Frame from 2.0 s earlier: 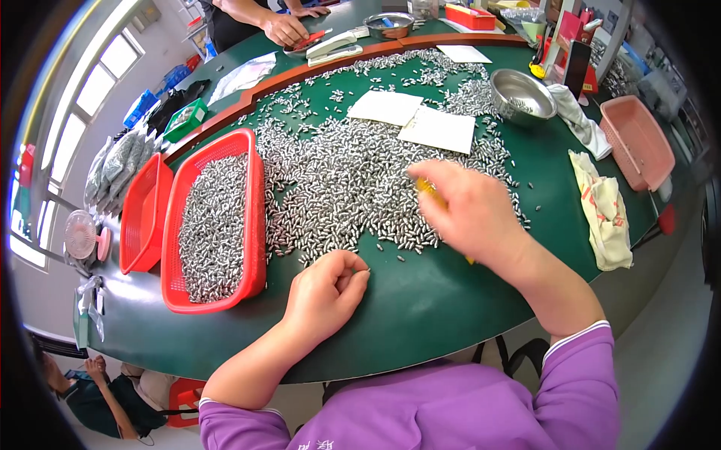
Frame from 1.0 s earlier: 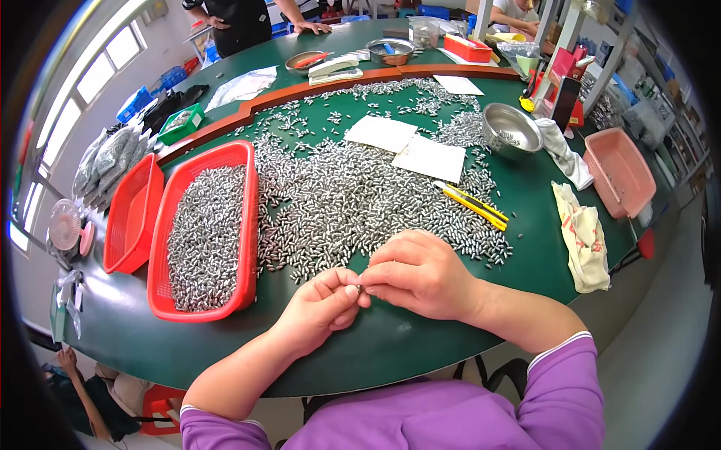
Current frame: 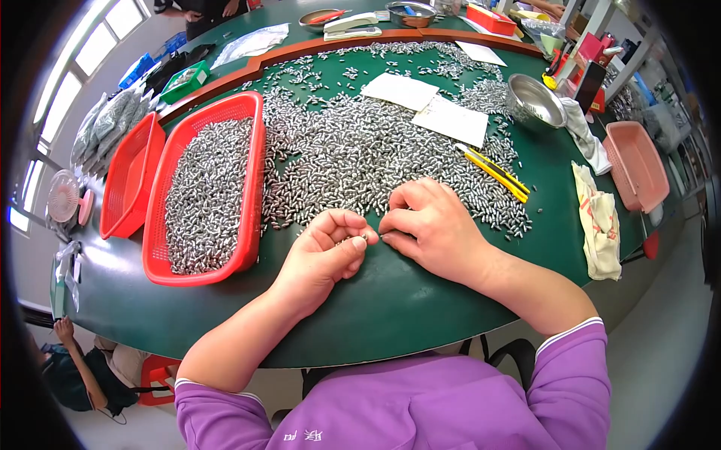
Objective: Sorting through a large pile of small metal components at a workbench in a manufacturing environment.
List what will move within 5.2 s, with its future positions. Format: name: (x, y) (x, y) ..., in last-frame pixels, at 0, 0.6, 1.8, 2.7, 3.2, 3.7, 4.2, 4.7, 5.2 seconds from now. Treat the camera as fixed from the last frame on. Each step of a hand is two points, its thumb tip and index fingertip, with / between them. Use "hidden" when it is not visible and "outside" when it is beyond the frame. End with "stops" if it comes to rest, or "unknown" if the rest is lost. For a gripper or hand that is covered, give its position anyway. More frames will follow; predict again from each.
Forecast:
yellow utility knife: (495, 173) (495, 173) (495, 173) (469, 158) (413, 252) (408, 258) (402, 270) (398, 270) (397, 267)
handful of small silver metal pieces: (358, 238) hidden (363, 251) (360, 253) (353, 244) (353, 249) (355, 257) stops
left hand: (361, 238)/(360, 224) (364, 244)/(373, 244) (359, 234)/(370, 240) (355, 262)/(348, 252) (353, 252)/(357, 238) (347, 250)/(348, 242) (351, 263)/(345, 253) (355, 266)/(342, 264) (353, 267)/(341, 265)
right hand: (392, 239)/(394, 229) (388, 242)/(386, 232) (392, 238)/(381, 227) (463, 164)/(471, 151) (410, 258)/(401, 235) (405, 262)/(398, 243) (396, 272)/(380, 254) stops

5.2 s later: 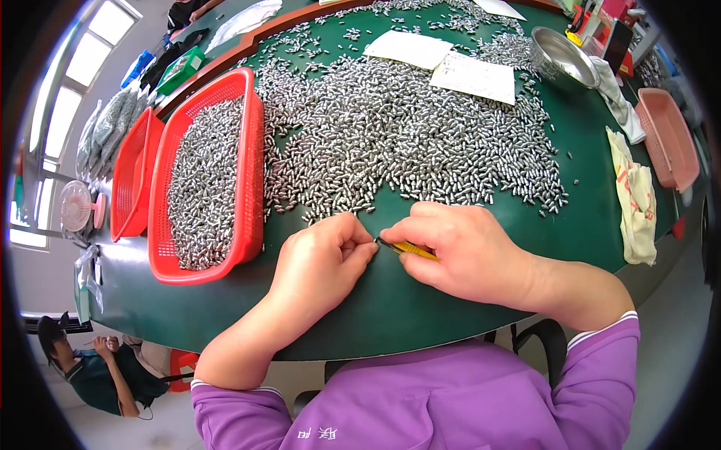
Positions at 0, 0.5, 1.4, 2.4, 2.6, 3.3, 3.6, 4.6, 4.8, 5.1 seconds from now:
yellow utility knife: (416, 250) (414, 248) hidden (488, 163) (488, 163) (488, 163) (488, 163) (488, 163) (483, 156) (475, 147)
handful of small silver metal pieces: (375, 240) (375, 239) (367, 230) (367, 238) (375, 248) (380, 233) (382, 226) (383, 226) (364, 227) (335, 227)
left hand: (368, 249)/(354, 248) (370, 249)/(359, 247) (361, 230)/(367, 233) (366, 225)/(378, 218) (373, 231)/(388, 230) (385, 231)/(394, 234) (376, 222)/(386, 230) (375, 224)/(388, 226) (378, 223)/(388, 224) (372, 226)/(368, 221)
right hand: (411, 255)/(400, 239) (411, 253)/(400, 238) (447, 158)/(438, 134) (408, 220)/(399, 211) (400, 233)/(387, 221) (404, 236)/(381, 220) (421, 211)/(398, 207) (421, 217)/(401, 212) (437, 183)/(426, 173) (475, 152)/(475, 135)

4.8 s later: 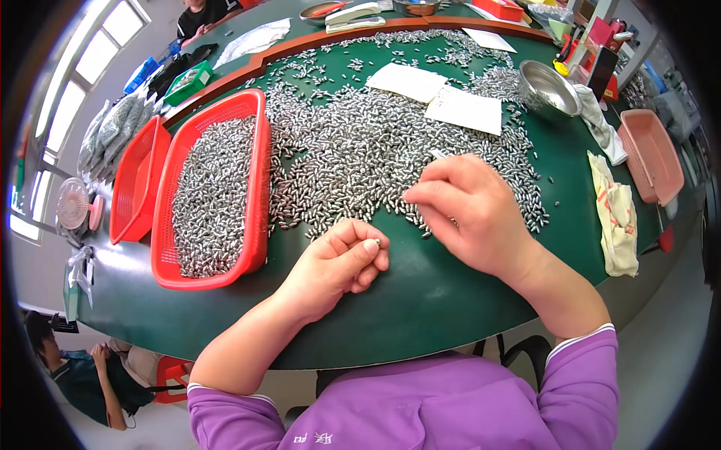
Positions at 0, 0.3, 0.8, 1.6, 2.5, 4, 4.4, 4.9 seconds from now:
yellow utility knife: (469, 182) (463, 175) (432, 231) (409, 268) (411, 262) (472, 185) stops
handful of small silver metal pieces: (361, 244) (335, 244) (369, 257) (370, 260) (371, 258) (362, 258) (367, 251) (373, 244)
left hand: (374, 241)/(384, 243) (369, 244)/(365, 240) (364, 267)/(356, 257) (362, 268)/(354, 264) (364, 268)/(352, 265) (363, 234)/(370, 245) (378, 247)/(382, 253) (366, 234)/(379, 249)
right hand: (428, 207)/(418, 197) (462, 179)/(463, 163) (436, 240)/(428, 213) (404, 278)/(396, 259) (403, 267)/(388, 253) (397, 233)/(397, 227) (396, 253)/(387, 240) (412, 207)/(400, 201)

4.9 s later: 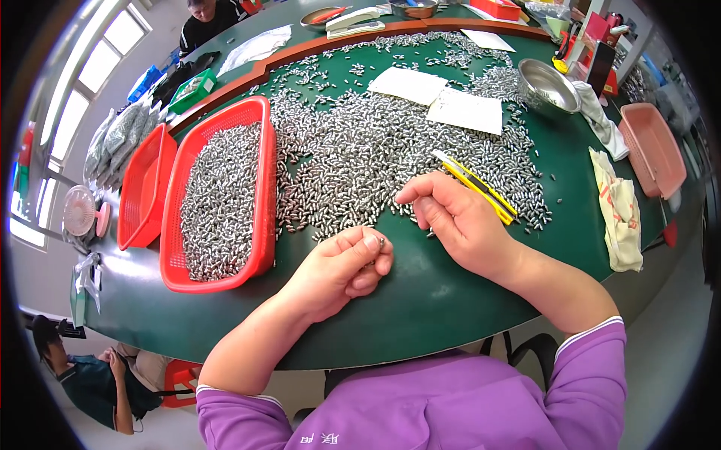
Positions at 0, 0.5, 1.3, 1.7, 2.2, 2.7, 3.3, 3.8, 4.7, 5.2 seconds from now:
handful of small silver metal pieces: (380, 244) hidden hidden hidden hidden hidden hidden (356, 220) hidden hidden
left hand: (373, 235)/(386, 250) (368, 228)/(381, 240) (335, 207)/(346, 219) (360, 223)/(365, 232) (383, 246)/(384, 248) (378, 242)/(386, 247) (370, 231)/(381, 237) (347, 215)/(363, 221) (372, 226)/(382, 232) (390, 251)/(393, 252)
right hand: (416, 207)/(405, 202) (465, 155)/(463, 95) (427, 185)/(436, 179) (489, 114)/(507, 115) (400, 252)/(399, 238) (404, 248)/(399, 234) (470, 135)/(481, 72) (437, 222)/(434, 211) (584, 78)/(608, 61) (413, 254)/(404, 240)

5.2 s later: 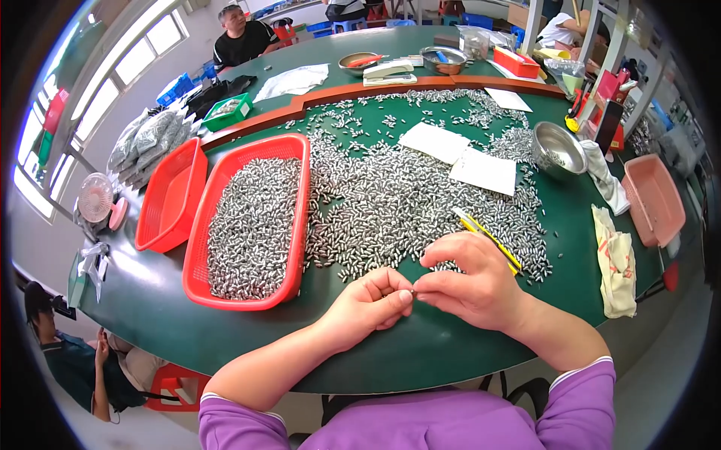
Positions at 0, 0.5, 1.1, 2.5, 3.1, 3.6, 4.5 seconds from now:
yellow utility knife: (489, 237) (489, 237) (489, 237) (472, 225) (446, 284) (432, 298) (430, 306)
handful of small silver metal pieces: hidden hidden hidden (366, 285) (393, 297) stops
left hand: (407, 292)/(409, 293) (409, 296)/(408, 298) (407, 290)/(408, 293) (394, 279)/(393, 279) (391, 304)/(385, 293) (389, 301)/(385, 296) (389, 303)/(380, 301)
right hand: (428, 296)/(423, 283) (423, 299)/(424, 290) (423, 292)/(419, 282) (475, 233)/(478, 214) (448, 294)/(440, 269) (430, 306)/(425, 289) (424, 308)/(421, 298)

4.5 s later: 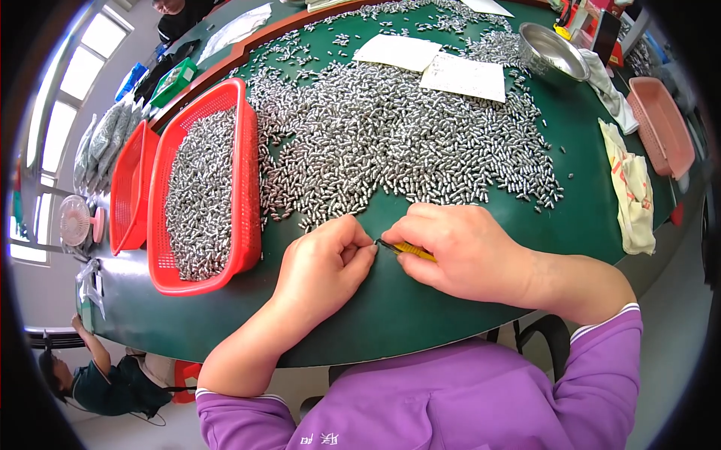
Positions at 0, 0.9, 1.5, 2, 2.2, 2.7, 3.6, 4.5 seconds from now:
yellow utility knife: (416, 251) (458, 198) (485, 162) stops
handful of small silver metal pieces: (375, 242) (363, 223) (353, 232) (344, 240) (345, 235) (348, 235) hidden hidden
left hand: (368, 250)/(356, 250) (359, 223)/(361, 225) (356, 220)/(369, 220) (346, 218)/(353, 224) (334, 210)/(346, 222) (339, 205)/(359, 216) (377, 235)/(381, 239) (364, 225)/(376, 226)
right hand: (409, 254)/(403, 242) (442, 155)/(430, 125) (404, 223)/(377, 214) (430, 180)/(422, 167) (415, 207)/(406, 193) (416, 213)/(412, 203) (395, 238)/(385, 227) (422, 183)/(411, 169)

